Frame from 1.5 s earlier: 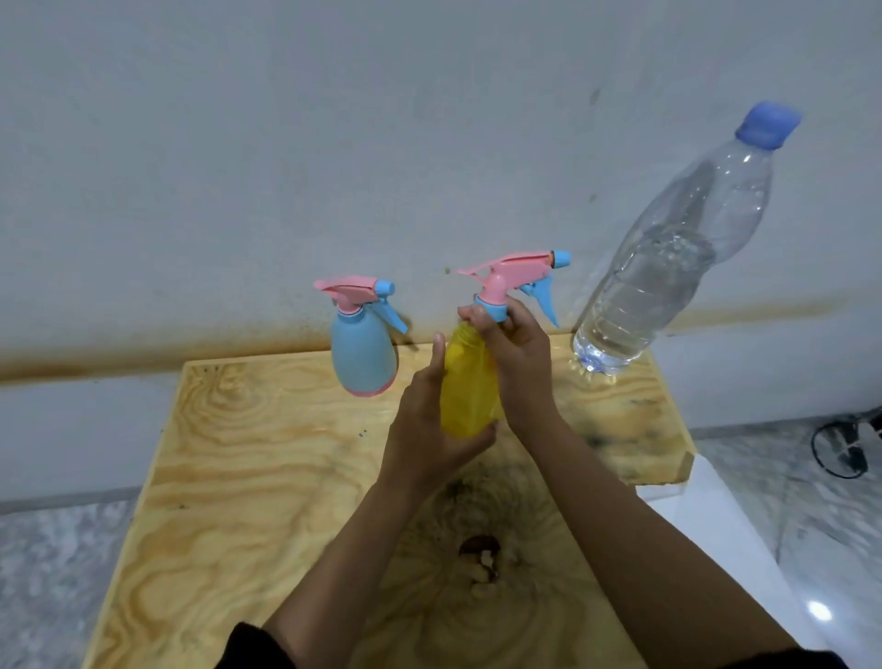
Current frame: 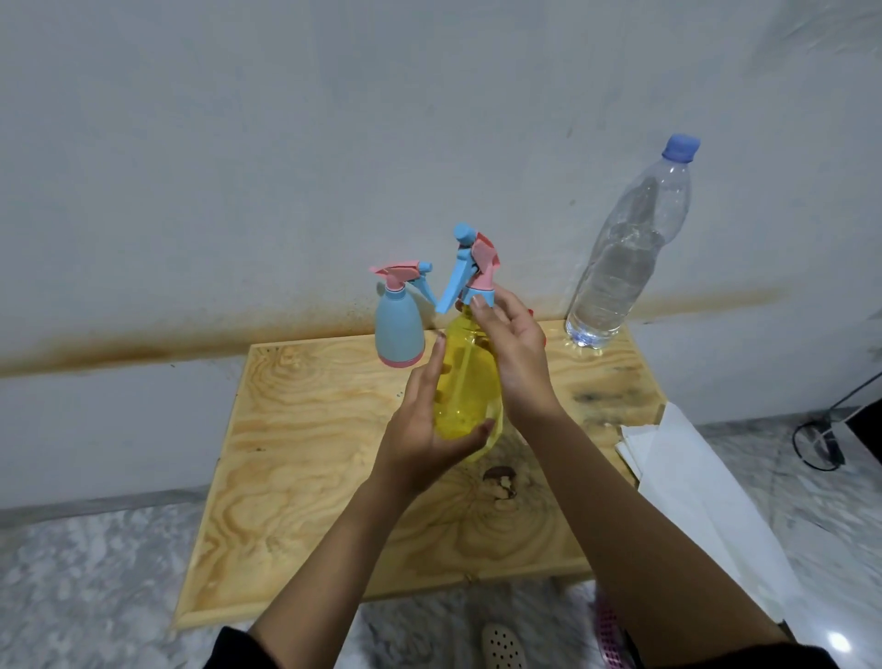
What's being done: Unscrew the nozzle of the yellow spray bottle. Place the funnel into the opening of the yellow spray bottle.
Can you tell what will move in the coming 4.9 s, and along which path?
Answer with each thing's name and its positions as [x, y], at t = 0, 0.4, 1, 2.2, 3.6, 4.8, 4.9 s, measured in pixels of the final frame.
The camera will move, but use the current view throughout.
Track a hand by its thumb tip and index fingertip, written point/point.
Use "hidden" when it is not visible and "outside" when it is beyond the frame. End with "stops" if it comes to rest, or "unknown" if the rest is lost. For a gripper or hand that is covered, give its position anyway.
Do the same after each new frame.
yellow spray bottle body: [466, 383] [451, 384] [438, 393] [411, 407] stops
pink and blue spray nozzle: [477, 262] [470, 267] [566, 199] [459, 391] [464, 398] stops
red funnel: [540, 334] [540, 334] [540, 334] [540, 334] [476, 351] [407, 331] [398, 334]
left hand: [499, 419]/[444, 331] [481, 420]/[430, 332] [462, 431]/[411, 355] [437, 431]/[391, 376] [437, 387]/[404, 355] [427, 393]/[402, 353] [428, 392]/[401, 354]
right hand: [469, 301]/[470, 288] [456, 300]/[456, 281] [537, 226]/[550, 211] [472, 384]/[486, 379] [454, 381]/[479, 331] [379, 355]/[385, 289] [371, 354]/[380, 291]

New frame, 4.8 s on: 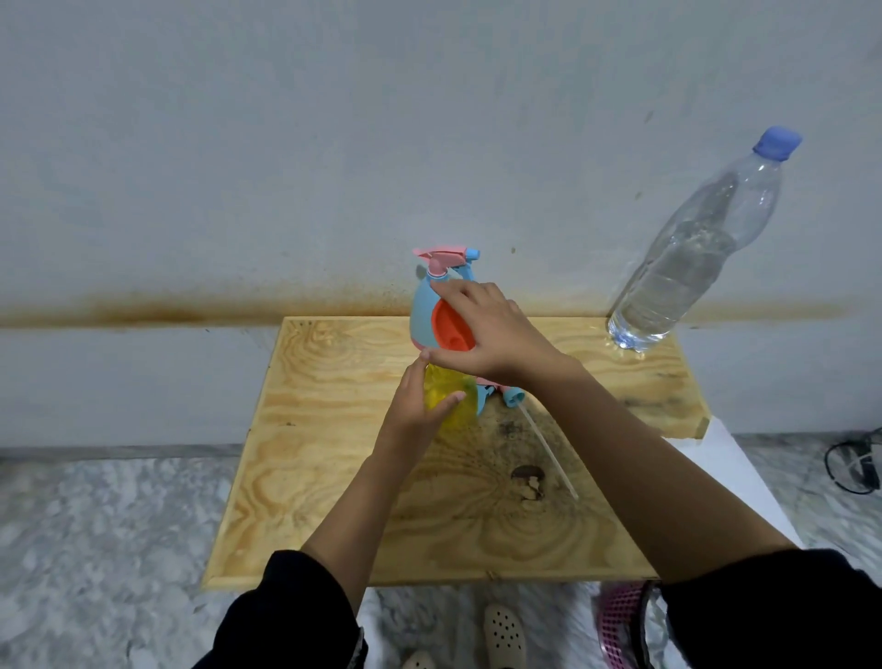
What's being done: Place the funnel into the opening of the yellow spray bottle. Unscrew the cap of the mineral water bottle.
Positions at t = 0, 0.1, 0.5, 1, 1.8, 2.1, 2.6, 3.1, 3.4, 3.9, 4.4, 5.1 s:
clear mineral water bottle: [693, 251] [693, 251] [693, 251] [693, 251] [725, 234] [725, 233] [706, 306] [701, 386] [708, 397] [710, 396] [715, 401] [701, 399]
blue bottle cap: [777, 143] [777, 143] [777, 143] [777, 143] [787, 141] [779, 145] [773, 210] [786, 291] [813, 291] [812, 285] [816, 293] [816, 293]
left hand: [464, 387]/[440, 343] [465, 386]/[439, 344] [462, 389]/[437, 355] [461, 398]/[425, 363] [761, 221]/[696, 162] [763, 230]/[720, 161] [753, 307]/[701, 225] [749, 386]/[716, 287] [774, 300]/[782, 243] [776, 290]/[789, 256] [798, 299]/[793, 260] [804, 298]/[793, 264]
right hand: [421, 347]/[431, 277] [413, 345]/[426, 279] [407, 341]/[421, 279] [417, 334]/[442, 266] [654, 296]/[715, 264] [648, 281]/[704, 252] [624, 350]/[683, 312] [617, 416]/[677, 363] [655, 381]/[768, 312] [663, 370]/[754, 297] [666, 380]/[755, 305] [670, 391]/[727, 305]

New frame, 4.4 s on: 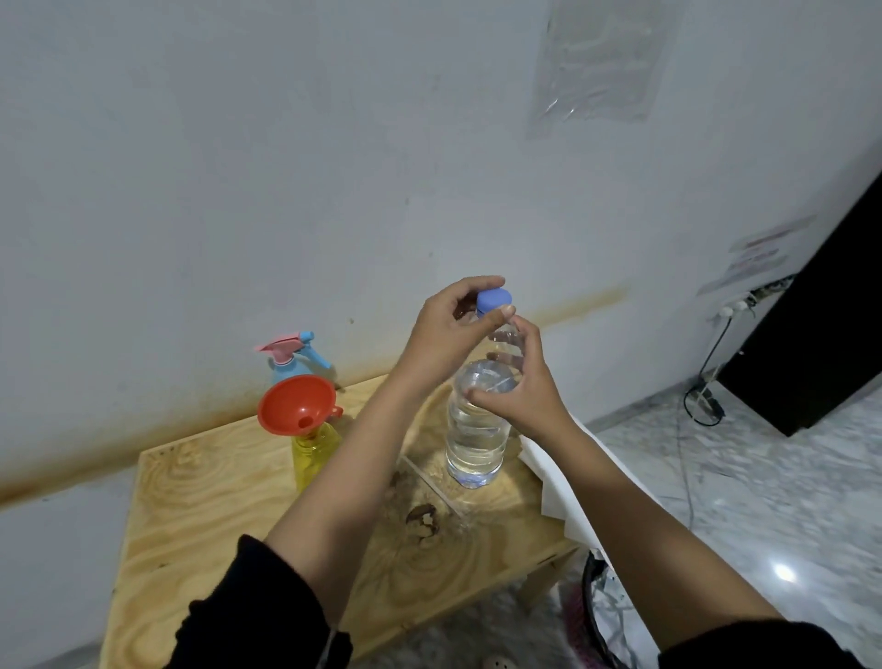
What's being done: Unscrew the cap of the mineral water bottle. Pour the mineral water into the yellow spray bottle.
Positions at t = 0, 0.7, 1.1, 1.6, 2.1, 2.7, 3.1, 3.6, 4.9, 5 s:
clear mineral water bottle: [485, 393] [484, 396] [483, 398] [483, 394] [475, 399] [482, 385] [506, 371] [465, 373] [484, 356] [485, 355]
blue bottle cap: [495, 302] [493, 302] [494, 306] [489, 300] [394, 479] hidden hidden hidden [402, 516] [402, 516]
left hand: [506, 306]/[501, 280] [507, 304]/[500, 283] [498, 309]/[502, 286] [518, 292]/[481, 286] [411, 481]/[396, 462] [444, 426]/[407, 401] [521, 372]/[461, 307] [423, 360]/[349, 361] [385, 373]/[355, 384] [387, 367]/[356, 385]
right hand: [462, 389]/[499, 316] [470, 396]/[491, 320] [470, 398]/[493, 322] [468, 396]/[492, 321] [466, 398]/[495, 319] [462, 432]/[500, 350] [456, 439]/[479, 381] [472, 422]/[443, 344] [482, 394]/[435, 329] [483, 391]/[436, 329]

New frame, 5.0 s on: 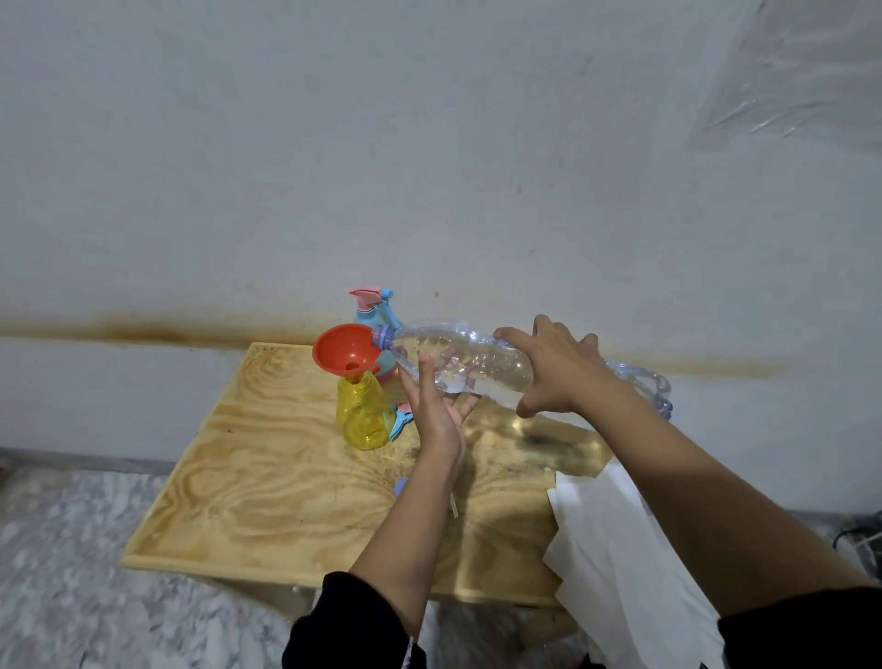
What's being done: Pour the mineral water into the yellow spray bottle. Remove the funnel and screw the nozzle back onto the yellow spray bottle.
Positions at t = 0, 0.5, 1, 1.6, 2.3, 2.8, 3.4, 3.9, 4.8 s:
clear mineral water bottle: [515, 370] [519, 367] [519, 372] [518, 367] [527, 382] [533, 389] [533, 381] [560, 364] [549, 361]
left hand: [431, 346]/[407, 353] [428, 351]/[409, 353] [432, 349]/[409, 350] [504, 314]/[453, 280] [557, 368]/[515, 306] [519, 392]/[497, 333] [454, 473]/[438, 478] [464, 493]/[465, 497] [375, 413]/[357, 373]
right hand: [518, 408]/[496, 328] [522, 403]/[495, 325] [520, 412]/[497, 331] [508, 417]/[533, 331] [488, 431]/[531, 371] [495, 439]/[536, 381] [494, 433]/[545, 375] [522, 417]/[570, 362] [334, 376]/[404, 329]

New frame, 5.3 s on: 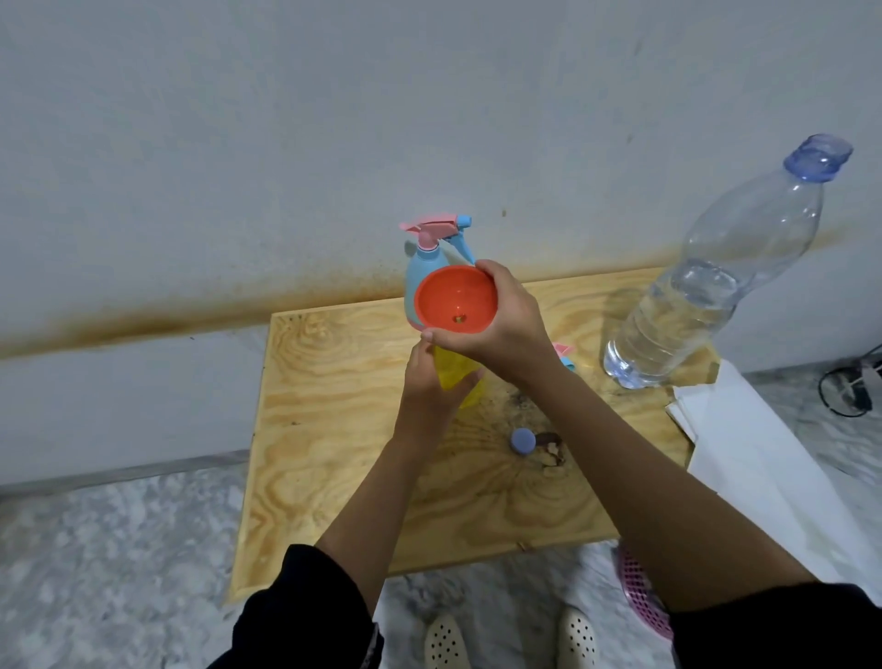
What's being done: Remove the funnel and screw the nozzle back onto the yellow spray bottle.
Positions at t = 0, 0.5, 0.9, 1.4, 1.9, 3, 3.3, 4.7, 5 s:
pink and blue spray nozzle: [562, 355] [562, 355] [562, 355] [562, 355] [562, 355] [562, 355] [543, 349] [468, 187] [440, 308]
red funnel: [456, 299] [459, 291] [455, 288] [452, 289] [455, 291] [527, 389] [511, 425] stops
left hand: [481, 370]/[439, 327] [481, 370]/[438, 327] [480, 368]/[436, 326] [481, 369]/[434, 328] [481, 370]/[436, 330] [472, 373]/[420, 333] [469, 375]/[421, 335] [476, 371]/[436, 326] [475, 371]/[438, 323]
right hand: [424, 329]/[472, 257] [424, 321]/[475, 248] [419, 318]/[470, 244] [418, 320]/[467, 245] [420, 320]/[469, 244] [498, 399]/[537, 353] [556, 352]/[567, 346] [468, 218]/[475, 193] [446, 324]/[451, 303]

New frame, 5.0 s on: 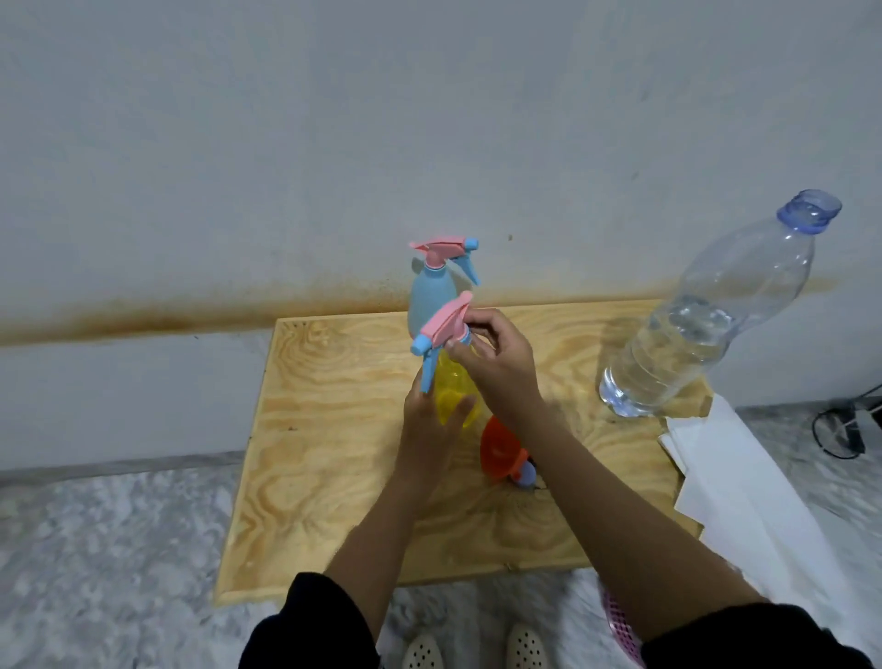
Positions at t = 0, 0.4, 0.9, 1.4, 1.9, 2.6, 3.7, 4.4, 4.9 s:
yellow spray bottle body: [455, 388] [459, 387] [478, 366] [455, 354] [443, 345] [452, 332] [449, 330] [450, 340] [441, 344]
pink and blue spray nozzle: [444, 327] [453, 324] [474, 251] [450, 226] [453, 210] [475, 183] [469, 186] [479, 194] [480, 212]
left hand: [473, 389]/[440, 340] [481, 408]/[432, 347] [495, 395]/[454, 315] [479, 388]/[425, 304] [463, 380]/[414, 292] [474, 366]/[419, 272] [472, 365]/[416, 270] [473, 372]/[417, 277] [486, 373]/[424, 297]
right hand: [448, 342]/[454, 323] [449, 344]/[469, 332] [482, 278]/[469, 273] [468, 271]/[454, 268] [455, 261]/[447, 245] [463, 228]/[441, 221] [439, 242]/[449, 231] [448, 248]/[434, 233] [447, 250]/[426, 254]

